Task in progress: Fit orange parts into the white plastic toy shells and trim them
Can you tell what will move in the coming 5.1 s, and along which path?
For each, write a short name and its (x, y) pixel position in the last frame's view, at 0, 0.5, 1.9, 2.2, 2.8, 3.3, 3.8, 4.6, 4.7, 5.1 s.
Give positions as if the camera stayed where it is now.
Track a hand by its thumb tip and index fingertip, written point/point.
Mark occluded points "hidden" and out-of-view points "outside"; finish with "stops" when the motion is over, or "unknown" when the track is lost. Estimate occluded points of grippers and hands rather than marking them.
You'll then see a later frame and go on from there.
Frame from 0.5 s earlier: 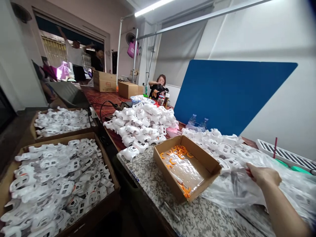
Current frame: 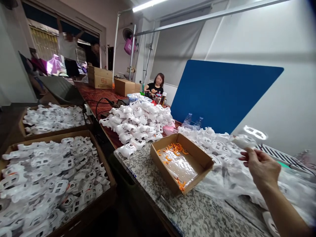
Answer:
white plastic toy shell: (248, 138) (184, 164) (136, 202) (135, 209) (137, 213) (138, 212) (133, 213) (131, 217) (131, 219) (137, 217)
curved orange plastic part: hidden hidden hidden hidden hidden hidden hidden (154, 218) (155, 220) (150, 229)
right hand: (244, 145)/(242, 150) (205, 193)/(200, 187) (175, 221)/(169, 213) (192, 190)/(187, 185) (184, 215)/(181, 209) (182, 161)/(181, 163) (166, 158)/(167, 155) (156, 209)/(156, 219) (155, 210)/(155, 220) unknown

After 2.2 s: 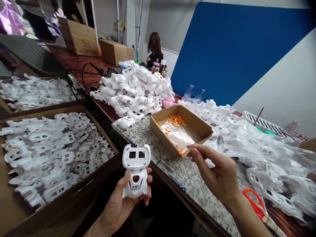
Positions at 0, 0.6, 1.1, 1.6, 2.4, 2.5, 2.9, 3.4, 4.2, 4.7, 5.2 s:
white plastic toy shell: (136, 170) (139, 173) (140, 173) (135, 173) (133, 177) (134, 178) (139, 176) (136, 180) (140, 175) (141, 178) (143, 180)
curved orange plastic part: hidden hidden hidden hidden (155, 176) (155, 177) (151, 183) (147, 191) (145, 179) (141, 185) (142, 186)
left hand: (131, 171)/(149, 169) (126, 168)/(153, 173) (129, 170)/(152, 171) (125, 169)/(148, 170) (120, 172)/(147, 176) (121, 173)/(148, 176) (122, 171)/(138, 170) (128, 168)/(148, 185) (128, 176)/(151, 176) (129, 178)/(153, 183) (134, 182)/(151, 185)
right hand: (192, 153)/(187, 149) (182, 172)/(179, 168) (181, 130)/(180, 132) (164, 129)/(166, 127) (156, 169)/(156, 177) (156, 170)/(156, 177) unknown

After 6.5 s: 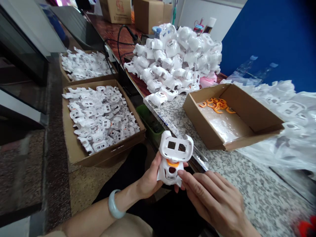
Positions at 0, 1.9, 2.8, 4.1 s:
white plastic toy shell: (173, 158) (172, 161) (178, 168) (170, 166)
curved orange plastic part: (173, 164) hidden hidden (169, 170)
left hand: (160, 151)/(186, 159) (161, 152)/(182, 169) (167, 156)/(186, 174) (154, 147)/(185, 165)
right hand: (188, 184)/(181, 171) (175, 181)/(168, 167) (180, 183)/(176, 168) (180, 186)/(174, 171)

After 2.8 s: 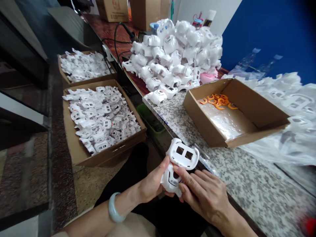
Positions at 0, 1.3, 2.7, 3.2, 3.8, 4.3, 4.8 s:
white plastic toy shell: (179, 167) (170, 165) (176, 178) (173, 171) stops
curved orange plastic part: hidden (169, 169) (171, 180) (171, 175) (170, 174) (170, 173) (173, 174)
left hand: (167, 155)/(187, 173) (154, 146)/(186, 164) (159, 153)/(193, 181) (157, 150)/(190, 168) (161, 152)/(187, 165) (162, 151)/(187, 170) (161, 150)/(187, 178)
right hand: (181, 182)/(177, 166) (181, 185)/(175, 170) (184, 201)/(178, 180) (190, 192)/(184, 177) (181, 187)/(179, 175) (178, 186)/(174, 174) (190, 183)/(185, 172)

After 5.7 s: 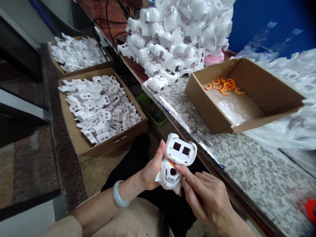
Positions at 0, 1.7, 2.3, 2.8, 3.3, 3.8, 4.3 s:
white plastic toy shell: (176, 163) (171, 156) (172, 156) (169, 154) (172, 157) (172, 159) (170, 156)
curved orange plastic part: (172, 164) (170, 161) (169, 165) (168, 157) (171, 162) (169, 165) (168, 161)
orange-handled scissors: (312, 209) (257, 221) (186, 189) (235, 185) (217, 200) (184, 184) (179, 180)
left hand: (163, 140)/(192, 161) (156, 141)/(184, 151) (158, 150)/(182, 159) (157, 137)/(184, 152) (159, 140)/(185, 155) (161, 149)/(180, 168) (163, 144)/(176, 165)
right hand: (186, 183)/(178, 163) (228, 203)/(217, 176) (187, 183)/(180, 167) (225, 181)/(218, 161) (214, 193)/(207, 173) (188, 181)/(179, 173) (182, 175)/(175, 168)

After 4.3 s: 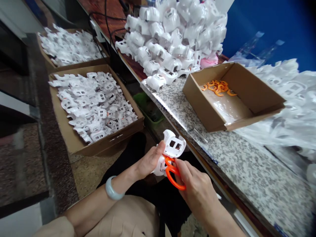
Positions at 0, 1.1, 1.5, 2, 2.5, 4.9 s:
orange-handled scissors: (177, 175) (181, 173) (187, 170) (186, 177) (179, 177) hidden
left hand: (162, 141)/(174, 161) (166, 144)/(176, 167) (164, 140)/(179, 163) (163, 139)/(181, 157) (165, 144)/(178, 159) unknown
right hand: (180, 171)/(173, 164) (184, 172)/(176, 169) (187, 171)/(179, 168) (186, 171)/(179, 167) (180, 171)/(176, 171) unknown

